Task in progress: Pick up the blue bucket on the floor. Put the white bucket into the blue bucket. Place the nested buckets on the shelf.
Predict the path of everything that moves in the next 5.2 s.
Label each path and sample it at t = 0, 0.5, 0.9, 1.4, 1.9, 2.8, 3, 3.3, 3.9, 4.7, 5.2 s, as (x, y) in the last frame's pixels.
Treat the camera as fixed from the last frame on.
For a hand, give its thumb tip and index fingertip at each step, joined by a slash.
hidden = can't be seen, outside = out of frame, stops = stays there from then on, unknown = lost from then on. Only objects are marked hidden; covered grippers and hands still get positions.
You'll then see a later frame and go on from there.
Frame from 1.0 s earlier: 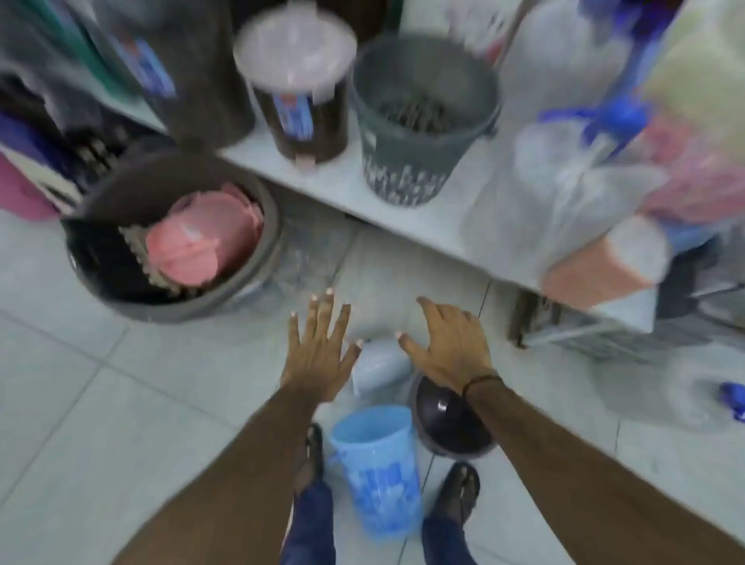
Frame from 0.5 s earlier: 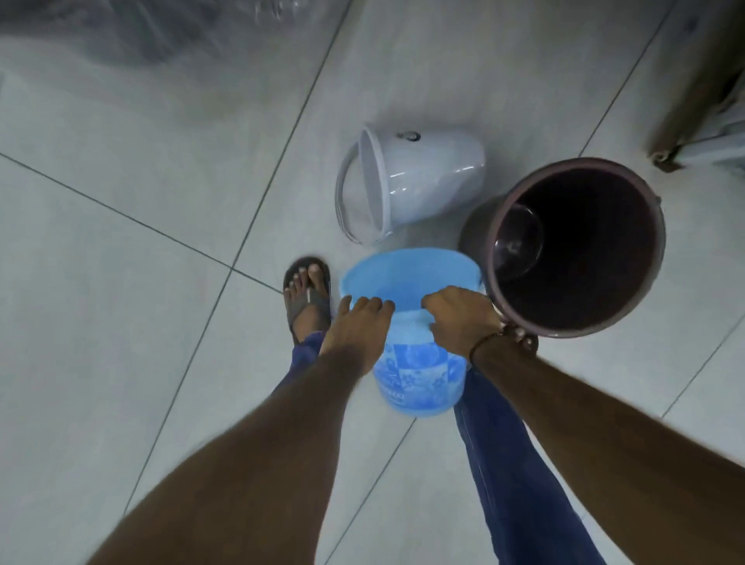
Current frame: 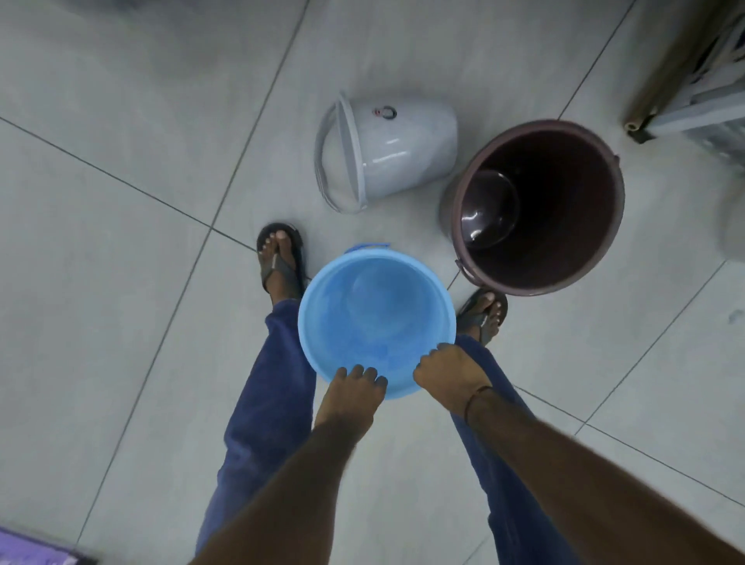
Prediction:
blue plastic bucket: (377, 319) (389, 329) (392, 329) (392, 329) (392, 329) (392, 329) (392, 329) (389, 337) (370, 335) (564, 215) (537, 232)
white plastic bucket: (396, 148) (396, 148) (404, 149) (346, 128) (360, 155) (397, 325) (398, 317) (399, 319) (375, 306) (519, 216) (499, 239)
left hand: (356, 391)/(369, 381) (371, 344)/(377, 337) (369, 193)/(355, 183) (339, 170)/(347, 161) (321, 207)/(331, 204) (367, 447)/(377, 436) (378, 422)/(378, 404) (364, 390)/(338, 390) (338, 411)/(276, 414) (541, 263)/(487, 264) (523, 269)/(474, 259)
right hand: (448, 376)/(441, 386) (447, 339)/(433, 342) (362, 145)/(349, 135) (389, 124)/(386, 135) (394, 187)/(391, 194) (461, 425)/(457, 433) (445, 402)/(437, 400) (439, 367)/(462, 345) (441, 388)/(450, 373) (651, 279)/(656, 268) (616, 268)/(620, 254)

